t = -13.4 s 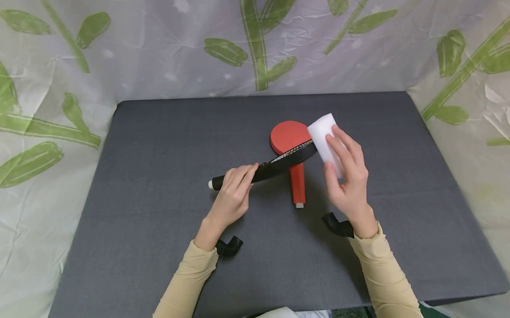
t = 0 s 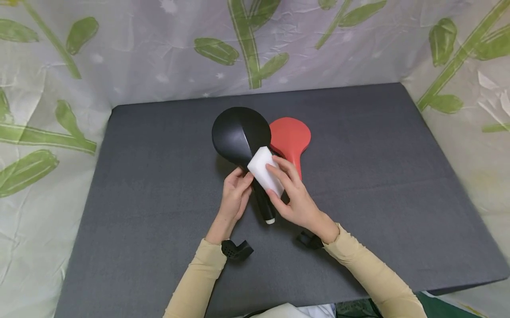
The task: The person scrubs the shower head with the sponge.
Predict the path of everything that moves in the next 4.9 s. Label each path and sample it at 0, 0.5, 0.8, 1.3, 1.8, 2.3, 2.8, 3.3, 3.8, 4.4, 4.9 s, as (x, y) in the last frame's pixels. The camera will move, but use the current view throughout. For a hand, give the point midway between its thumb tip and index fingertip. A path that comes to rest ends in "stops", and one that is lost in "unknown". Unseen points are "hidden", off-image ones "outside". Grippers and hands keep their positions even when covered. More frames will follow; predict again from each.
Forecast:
black shower head: (245, 150) (246, 150) (249, 147) (244, 146) (241, 142) (256, 147) (235, 137) (234, 138) (228, 138) stops
white sponge: (265, 171) (265, 184) (266, 175) (269, 182) (273, 206) (282, 170) (276, 204) (254, 211) (271, 182) (272, 189) (277, 189)
left hand: (249, 171) (247, 168) (248, 168) (242, 163) (240, 162) (255, 168) (236, 152) (237, 150) (230, 150) stops
right hand: (262, 181) (262, 193) (262, 186) (265, 190) (268, 201) (276, 173) (271, 205) (256, 217) (269, 190) (266, 189) (273, 188)

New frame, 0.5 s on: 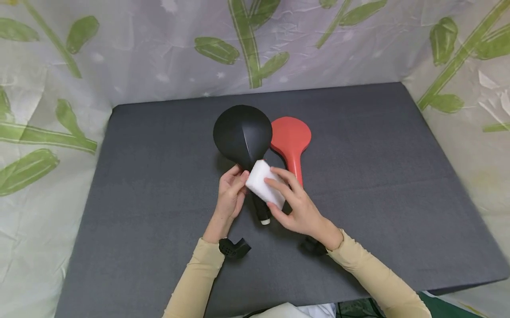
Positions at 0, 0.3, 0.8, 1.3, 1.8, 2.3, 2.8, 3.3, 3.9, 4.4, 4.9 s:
black shower head: (246, 149) (249, 146) (244, 146) (241, 142) (256, 146) (235, 136) (234, 137) (228, 137) (228, 135) (230, 137) (236, 143)
white sponge: (265, 184) (266, 174) (269, 182) (273, 205) (282, 170) (276, 203) (254, 211) (272, 181) (272, 188) (277, 188) (259, 210)
left hand: (247, 167) (248, 167) (243, 163) (240, 162) (255, 167) (237, 152) (237, 150) (231, 149) (230, 148) (232, 150) (239, 154)
right hand: (262, 192) (263, 185) (266, 189) (268, 200) (277, 172) (271, 205) (257, 217) (269, 190) (266, 188) (273, 187) (258, 217)

